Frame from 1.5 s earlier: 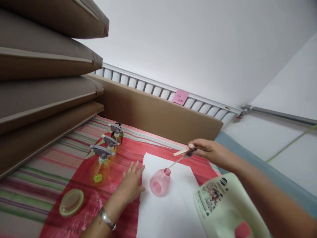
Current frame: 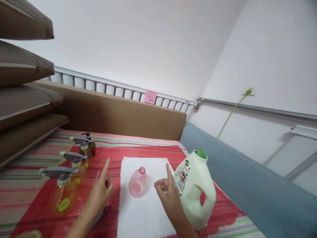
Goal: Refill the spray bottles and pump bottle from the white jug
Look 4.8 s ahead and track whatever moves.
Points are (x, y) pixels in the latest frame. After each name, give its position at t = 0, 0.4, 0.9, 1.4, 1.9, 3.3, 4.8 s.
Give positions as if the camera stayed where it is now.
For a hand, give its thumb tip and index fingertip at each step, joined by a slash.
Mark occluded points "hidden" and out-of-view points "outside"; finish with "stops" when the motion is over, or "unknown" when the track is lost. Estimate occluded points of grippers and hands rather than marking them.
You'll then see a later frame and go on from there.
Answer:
pink translucent bottle: (138, 183) (138, 183) (137, 184) (136, 193) (136, 192) (131, 196) (131, 196)
left hand: (112, 181)/(106, 160) (115, 183)/(112, 162) (123, 188)/(123, 171) (135, 199)/(132, 176) (135, 198)/(132, 174) (104, 166)/(104, 190) (108, 167)/(104, 194)
right hand: (158, 184)/(167, 165) (155, 182)/(162, 165) (139, 174)/(139, 170) (134, 192)/(134, 185) (134, 189)/(135, 183) (165, 161)/(164, 183) (166, 162)/(164, 185)

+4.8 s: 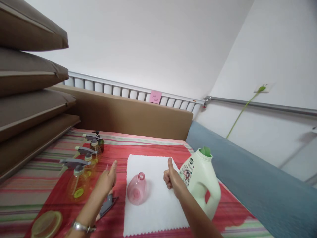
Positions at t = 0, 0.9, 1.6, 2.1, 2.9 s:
pink translucent bottle: (138, 189) (140, 182) (136, 180) stops
white jug with green spout: (200, 182) (200, 182) (194, 177) (180, 185) (175, 187)
left hand: (116, 160)/(113, 184) (142, 187)/(138, 170) (139, 189)/(136, 170) (137, 189)/(130, 170) (138, 191)/(134, 170)
right hand: (170, 159)/(169, 179) (204, 204)/(206, 211) (199, 176)/(206, 187) (189, 180)/(191, 177) (180, 182)/(181, 178)

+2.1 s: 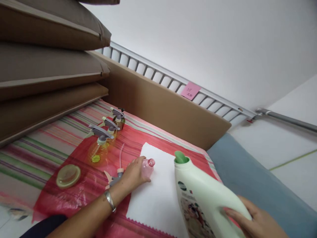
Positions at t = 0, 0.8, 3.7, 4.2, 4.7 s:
white jug with green spout: (208, 204) (201, 203) (208, 203) (236, 206) (221, 211)
right hand: (223, 204)/(222, 200) (208, 201)/(206, 194) (221, 210)/(219, 204) (278, 236)/outside (239, 212)/(239, 214)

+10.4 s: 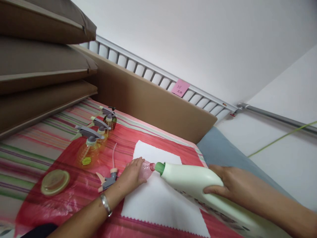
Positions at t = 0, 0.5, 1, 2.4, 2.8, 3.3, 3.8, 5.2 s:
pink translucent bottle: (146, 171) (146, 171) (145, 169) (131, 144) (130, 144) (131, 144) (143, 167) (144, 173)
gray and pink spray head: (108, 181) (108, 181) (108, 181) (108, 181) (106, 180) (110, 201) (211, 216) (163, 161)
white jug with green spout: hidden hidden (204, 195) (177, 162) stops
left hand: (143, 180)/(146, 160) (144, 179)/(145, 160) (144, 178)/(145, 159) (134, 153)/(129, 133) (133, 153)/(128, 132) (133, 152)/(128, 131) (141, 178)/(142, 154) (142, 186)/(144, 161)

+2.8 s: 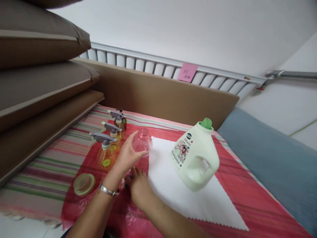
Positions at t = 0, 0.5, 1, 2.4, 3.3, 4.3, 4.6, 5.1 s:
pink translucent bottle: (142, 142) (143, 142) (159, 164) (161, 169) (161, 168) stops
gray and pink spray head: (127, 178) (134, 198) (247, 213) (179, 155) (181, 150) (173, 154) (171, 151) (169, 151)
left hand: (147, 150)/(139, 131) (147, 150)/(138, 130) (160, 174)/(157, 150) (162, 181)/(160, 156) (162, 180)/(159, 156) stops
right hand: (129, 184)/(124, 177) (141, 202)/(135, 191) (256, 216)/(232, 191) (183, 152)/(178, 155) (177, 154)/(176, 151) (168, 158)/(167, 155) (165, 157)/(166, 155) (163, 155)/(164, 153)

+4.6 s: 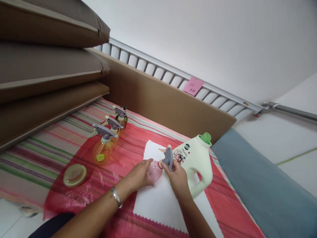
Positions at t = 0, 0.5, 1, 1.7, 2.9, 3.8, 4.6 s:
pink translucent bottle: (155, 172) (153, 172) (154, 171) (149, 175) (157, 177) (155, 176) (152, 176)
left hand: (152, 184)/(153, 160) (152, 184)/(153, 161) (153, 184)/(154, 161) (154, 167)/(156, 152) (164, 159)/(165, 158) stops

